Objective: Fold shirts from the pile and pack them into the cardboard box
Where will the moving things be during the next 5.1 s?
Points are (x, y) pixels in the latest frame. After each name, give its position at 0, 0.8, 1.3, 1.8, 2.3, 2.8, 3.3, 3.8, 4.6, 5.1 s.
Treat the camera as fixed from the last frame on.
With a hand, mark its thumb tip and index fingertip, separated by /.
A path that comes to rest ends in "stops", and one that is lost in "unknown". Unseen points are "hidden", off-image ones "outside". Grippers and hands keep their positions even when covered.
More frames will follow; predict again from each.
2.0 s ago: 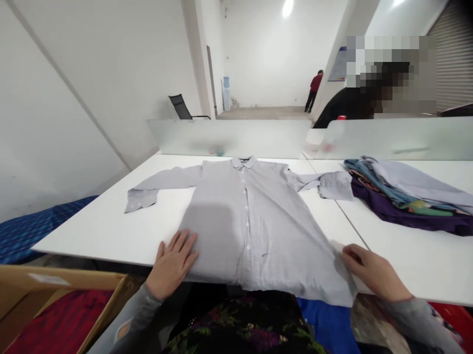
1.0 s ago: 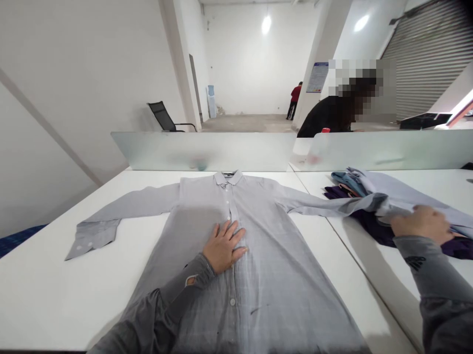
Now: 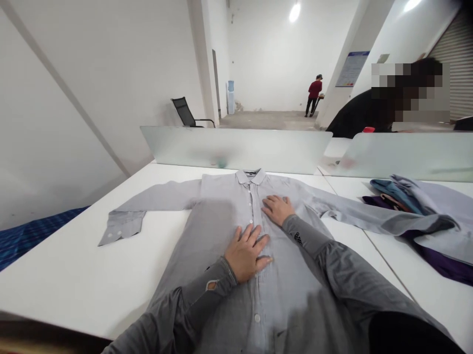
left hand: (270, 260)/(269, 237) (270, 261)/(268, 239) (267, 260)/(268, 240) (268, 260)/(269, 239) (270, 260)/(269, 237) (240, 225)/(238, 216) (215, 200)/(218, 195) (208, 194)/(205, 186) (224, 205)/(220, 195) (168, 191)/(168, 192)
right hand: (261, 207)/(261, 202) (245, 191)/(248, 190) (261, 187)/(259, 188) unknown

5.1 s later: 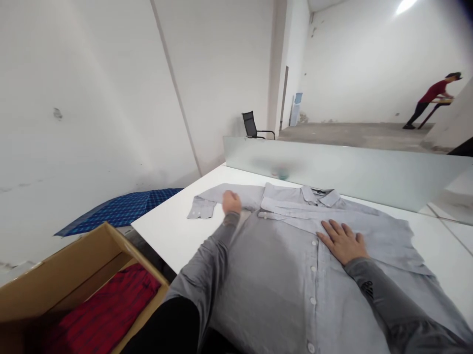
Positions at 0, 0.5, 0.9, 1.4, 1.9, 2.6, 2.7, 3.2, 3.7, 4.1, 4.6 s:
plain grey button-up shirt: (314, 265) (307, 269) (311, 272) (311, 272) (311, 273) (305, 269) (303, 268) (301, 269) (308, 269) (310, 268) (308, 272)
left hand: (237, 194)/(236, 195) (219, 181)/(214, 178) (295, 228)/(295, 225) (280, 218)/(275, 216) (263, 211)/(263, 212) (272, 196)/(277, 191) (273, 195)/(276, 192) (263, 192)/(262, 190) (277, 209)/(277, 201) (277, 207)/(277, 199) (280, 213)/(279, 205)
right hand: (321, 233)/(323, 221) (320, 234)/(323, 222) (377, 223)/(361, 220) (401, 225)/(391, 227) (390, 250)/(401, 245) (363, 250)/(366, 237) (363, 250)/(364, 238) (362, 250)/(369, 239) (393, 245)/(386, 238) (391, 236)/(393, 234) (350, 240)/(353, 230)

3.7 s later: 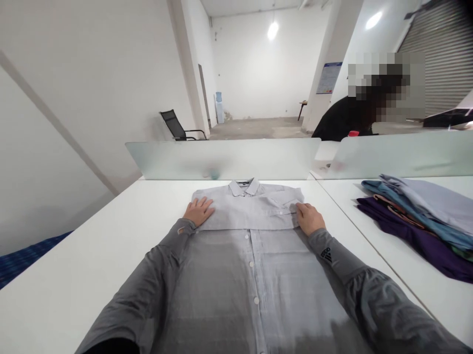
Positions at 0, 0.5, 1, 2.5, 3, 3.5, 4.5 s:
plain grey button-up shirt: (251, 256) (253, 253) (252, 259) (252, 303) (253, 280) (250, 228) (258, 273)
left hand: (213, 209)/(212, 200) (212, 208)/(211, 199) (215, 214)/(213, 205) outside (105, 353)/(120, 327) (192, 217)/(188, 216) (223, 327)/(231, 294)
right hand: (298, 208)/(294, 203) (296, 201)/(297, 198) (274, 216)/(275, 205) outside outside (305, 204)/(306, 202) (358, 286)/(355, 276)

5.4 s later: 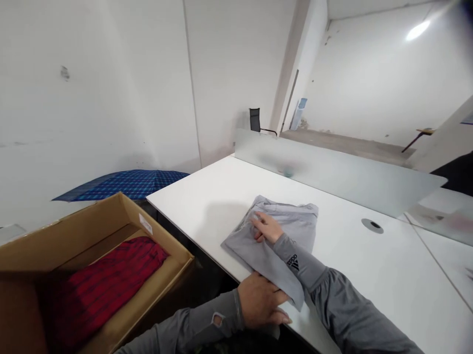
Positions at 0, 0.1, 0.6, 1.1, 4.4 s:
plain grey button-up shirt: (277, 241) (277, 244) (271, 250) (273, 257) hidden
left hand: (291, 328)/(293, 297) (291, 330)/(292, 296) (277, 324)/(267, 306) (233, 281)/(233, 286) (270, 258)/(269, 250)
right hand: (253, 217)/(253, 213) (255, 217)/(254, 211) (257, 229)/(263, 219) unknown

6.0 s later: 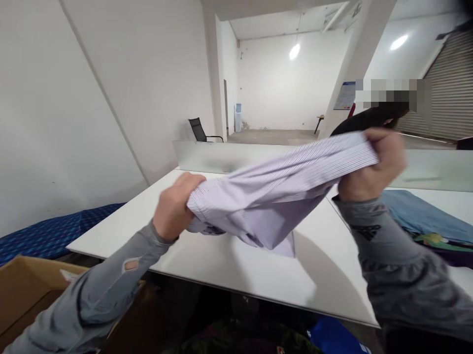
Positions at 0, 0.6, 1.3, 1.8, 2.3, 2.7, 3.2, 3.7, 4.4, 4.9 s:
lavender striped shirt: (273, 202) (258, 206) (247, 241) (246, 239) (251, 240) (254, 240) (249, 241) (261, 240) (265, 239) (267, 252)
left hand: (200, 193)/(207, 186) (180, 159)/(184, 155) (220, 256)/(217, 263) unknown
right hand: (338, 157)/(341, 152) (329, 104)/(332, 93) (273, 250)/(274, 260) (278, 241)/(274, 246) (320, 204)/(322, 213) (288, 207)/(286, 209) (290, 211)/(288, 206) (306, 214)/(307, 205) (325, 264)/(329, 273) (335, 264)/(336, 263)

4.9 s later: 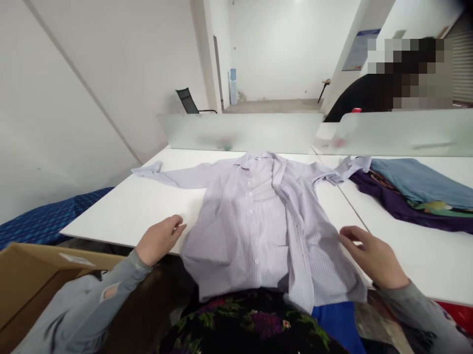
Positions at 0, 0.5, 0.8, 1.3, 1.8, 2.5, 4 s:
lavender striped shirt: (266, 226) (261, 220) (261, 214) (262, 222) (262, 217) (264, 215) (265, 205)
left hand: (187, 226)/(184, 226) (224, 178)/(223, 171) (225, 168)/(223, 164) (229, 196)/(231, 190) (227, 269)/(228, 267) (255, 227)/(257, 225) unknown
right hand: (335, 235)/(336, 234) (294, 198)/(290, 190) (293, 187)/(291, 180) (293, 189)/(292, 184) (287, 290)/(280, 283) (292, 206)/(296, 206) (303, 164)/(300, 162)

